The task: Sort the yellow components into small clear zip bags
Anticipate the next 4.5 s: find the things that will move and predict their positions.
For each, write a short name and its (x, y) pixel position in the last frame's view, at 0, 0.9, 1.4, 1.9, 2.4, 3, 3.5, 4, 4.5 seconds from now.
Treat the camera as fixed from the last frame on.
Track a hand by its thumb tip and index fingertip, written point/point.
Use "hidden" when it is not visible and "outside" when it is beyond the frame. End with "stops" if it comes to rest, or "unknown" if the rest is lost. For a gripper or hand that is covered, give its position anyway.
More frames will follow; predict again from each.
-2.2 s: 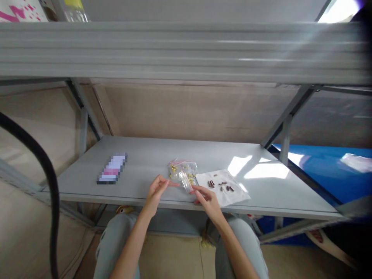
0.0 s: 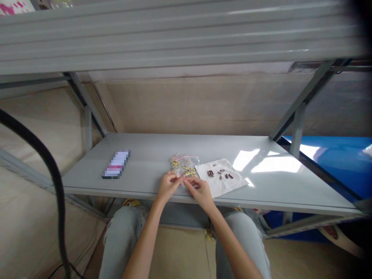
left hand: (184, 177)/(182, 185) (182, 176)/(182, 181) (183, 177)/(178, 178) (184, 176)/(179, 183) (185, 179)/(181, 184) stops

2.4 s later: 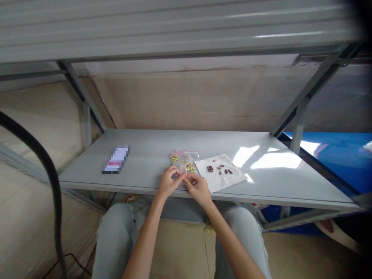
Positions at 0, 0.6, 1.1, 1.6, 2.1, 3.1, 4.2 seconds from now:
small clear zip bag: (182, 175) (182, 174) (181, 173) (181, 174) (182, 176) (185, 180) (190, 173)
left hand: (185, 174)/(180, 179) (184, 173)/(180, 179) (184, 172)/(183, 179) (183, 171)/(182, 179) (184, 172)/(182, 180) (184, 177)/(186, 182) (190, 177)/(191, 181)
right hand: (184, 178)/(182, 179) (184, 177)/(182, 178) (183, 177)/(182, 179) (183, 177)/(182, 179) (184, 178)/(182, 179) (190, 176)/(188, 178) (192, 175)/(187, 174)

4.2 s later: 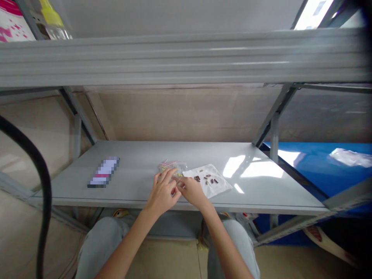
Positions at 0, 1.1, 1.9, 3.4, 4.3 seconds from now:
dark cylindrical capacitor: (199, 179) (198, 178) (186, 185) hidden hidden
dark cylindrical capacitor: (197, 179) (197, 179) (197, 179) (198, 177) (182, 186)
left hand: (176, 188)/(176, 192) (187, 193)/(185, 177) (189, 194)/(187, 177) (179, 185)/(182, 172) (179, 188)/(185, 178)
right hand: (179, 186)/(175, 185) (200, 180)/(199, 180) (186, 187)/(185, 185) (200, 177)/(201, 176) (181, 185)/(180, 185)

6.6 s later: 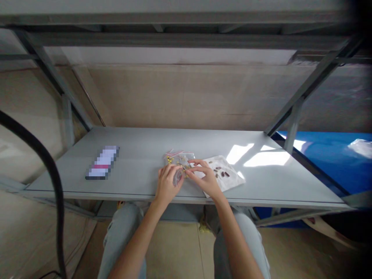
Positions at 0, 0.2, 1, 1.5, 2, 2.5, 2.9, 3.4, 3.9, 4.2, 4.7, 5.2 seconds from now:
small clear zip bag: (178, 177) (167, 176) (182, 182) (185, 181) (185, 181) (183, 182) (185, 181) (184, 182) (184, 182) (184, 181) (175, 177) (187, 180)
small dark capacitor: hidden (204, 167) (185, 179) hidden hidden hidden hidden hidden hidden hidden hidden hidden
small dark capacitor: hidden hidden hidden (217, 170) (211, 172) (187, 178) hidden hidden hidden hidden hidden hidden
small dark capacitor: hidden hidden hidden hidden hidden hidden (217, 169) (190, 180) (185, 182) hidden hidden hidden
dark cylindrical capacitor: (223, 174) (223, 174) (223, 174) (223, 174) (223, 174) (223, 174) (223, 174) (223, 174) (223, 174) (223, 174) (223, 173) (197, 177)
left hand: (183, 176)/(183, 170) (165, 165)/(166, 164) (183, 180)/(187, 174) (189, 179)/(190, 174) (189, 180)/(190, 175) (186, 180)/(189, 174) (190, 180)/(190, 176) (188, 182)/(189, 177) (184, 181)/(189, 178) (188, 180)/(188, 176) (174, 163)/(174, 161) (192, 180)/(192, 174)
right hand: (188, 172)/(186, 172) (204, 165)/(204, 165) (185, 180)/(185, 178) (220, 170)/(221, 171) (213, 172)/(213, 172) (187, 180)/(184, 180) (221, 169)/(220, 170) (190, 180)/(190, 179) (186, 184)/(185, 184) (195, 175)/(192, 173) (225, 172)/(225, 173) (198, 179)/(198, 178)

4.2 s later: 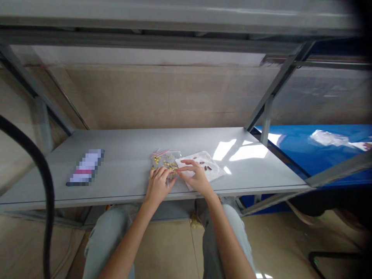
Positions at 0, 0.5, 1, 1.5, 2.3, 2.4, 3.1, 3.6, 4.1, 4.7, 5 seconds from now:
small clear zip bag: (170, 179) (160, 176) (173, 178) stops
dark cylindrical capacitor: (206, 168) (206, 168) (181, 174) hidden hidden hidden hidden hidden hidden hidden hidden
dark cylindrical capacitor: (209, 168) (209, 168) (209, 168) (209, 168) (209, 168) (209, 168) (203, 163) (177, 174) hidden hidden hidden
small brown capacitor: (195, 159) (195, 159) (195, 159) (195, 159) (195, 159) (195, 159) (195, 159) hidden hidden (199, 161) (202, 161)
left hand: (174, 178)/(174, 174) (158, 163)/(159, 160) (178, 177)/(178, 172) (178, 176)/(178, 171) (173, 178)/(178, 174) (172, 178)/(178, 173) (177, 177)/(178, 173) stops
right hand: (180, 173)/(178, 171) (209, 168)/(209, 168) (183, 176)/(183, 175) (206, 164)/(206, 163) (173, 177)/(172, 177) (171, 178)/(169, 180) (204, 165)/(204, 163) (180, 176)/(179, 174) (188, 166)/(186, 164) (200, 165)/(200, 160) (206, 164)/(203, 162)

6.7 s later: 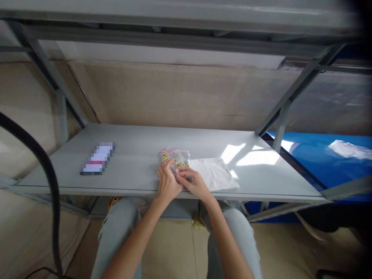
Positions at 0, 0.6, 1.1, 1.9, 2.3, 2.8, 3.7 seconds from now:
left hand: (181, 176)/(173, 160) (176, 168)/(177, 170) (170, 165)/(171, 165) (166, 165)/(167, 164) (169, 166)/(171, 167) (169, 164)/(173, 170) (176, 169)/(177, 168)
right hand: (178, 177)/(175, 177) (181, 171)/(179, 166) (179, 171)/(176, 171) (180, 170)/(176, 177) (179, 170)/(178, 176) (181, 171)/(178, 173) (186, 166)/(183, 169)

